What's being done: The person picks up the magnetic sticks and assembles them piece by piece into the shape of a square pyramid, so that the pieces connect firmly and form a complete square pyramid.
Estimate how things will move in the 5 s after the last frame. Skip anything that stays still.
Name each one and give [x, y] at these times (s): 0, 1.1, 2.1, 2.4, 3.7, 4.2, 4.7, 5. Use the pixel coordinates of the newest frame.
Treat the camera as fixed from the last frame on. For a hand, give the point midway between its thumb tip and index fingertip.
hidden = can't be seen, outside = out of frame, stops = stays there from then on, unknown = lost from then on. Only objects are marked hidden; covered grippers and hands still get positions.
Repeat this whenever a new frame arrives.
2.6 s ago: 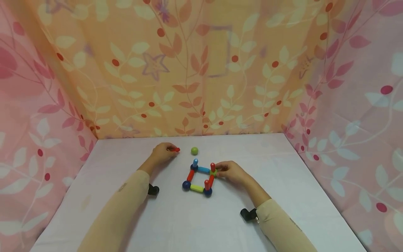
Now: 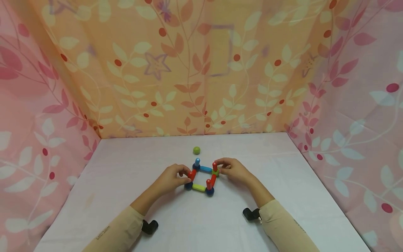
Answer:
left hand: [190, 179] [195, 178] [194, 173] [191, 163] [197, 164] [200, 166] [199, 167] [196, 166]
right hand: [215, 167] [206, 166] [210, 166] [213, 168] [207, 181] [204, 179] [205, 180] [207, 184]

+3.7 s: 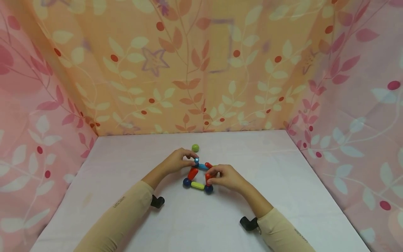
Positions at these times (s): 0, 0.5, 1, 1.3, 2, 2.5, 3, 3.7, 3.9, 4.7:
green magnetic ball: [195, 148] [195, 148] [195, 148] [195, 148] [195, 148] [195, 148] [196, 148] [192, 146] [192, 147] [198, 160]
left hand: [196, 163] [199, 164] [198, 165] [195, 164] [191, 163] [191, 144] [196, 148] [192, 146] [193, 148] [198, 162]

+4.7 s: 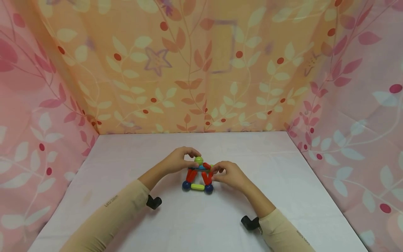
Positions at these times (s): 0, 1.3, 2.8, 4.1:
green magnetic ball: [199, 160] [201, 164] [200, 168] [201, 169]
left hand: [199, 162] [201, 166] [195, 178] [195, 179]
right hand: [210, 176] [204, 167] [200, 168] [204, 181]

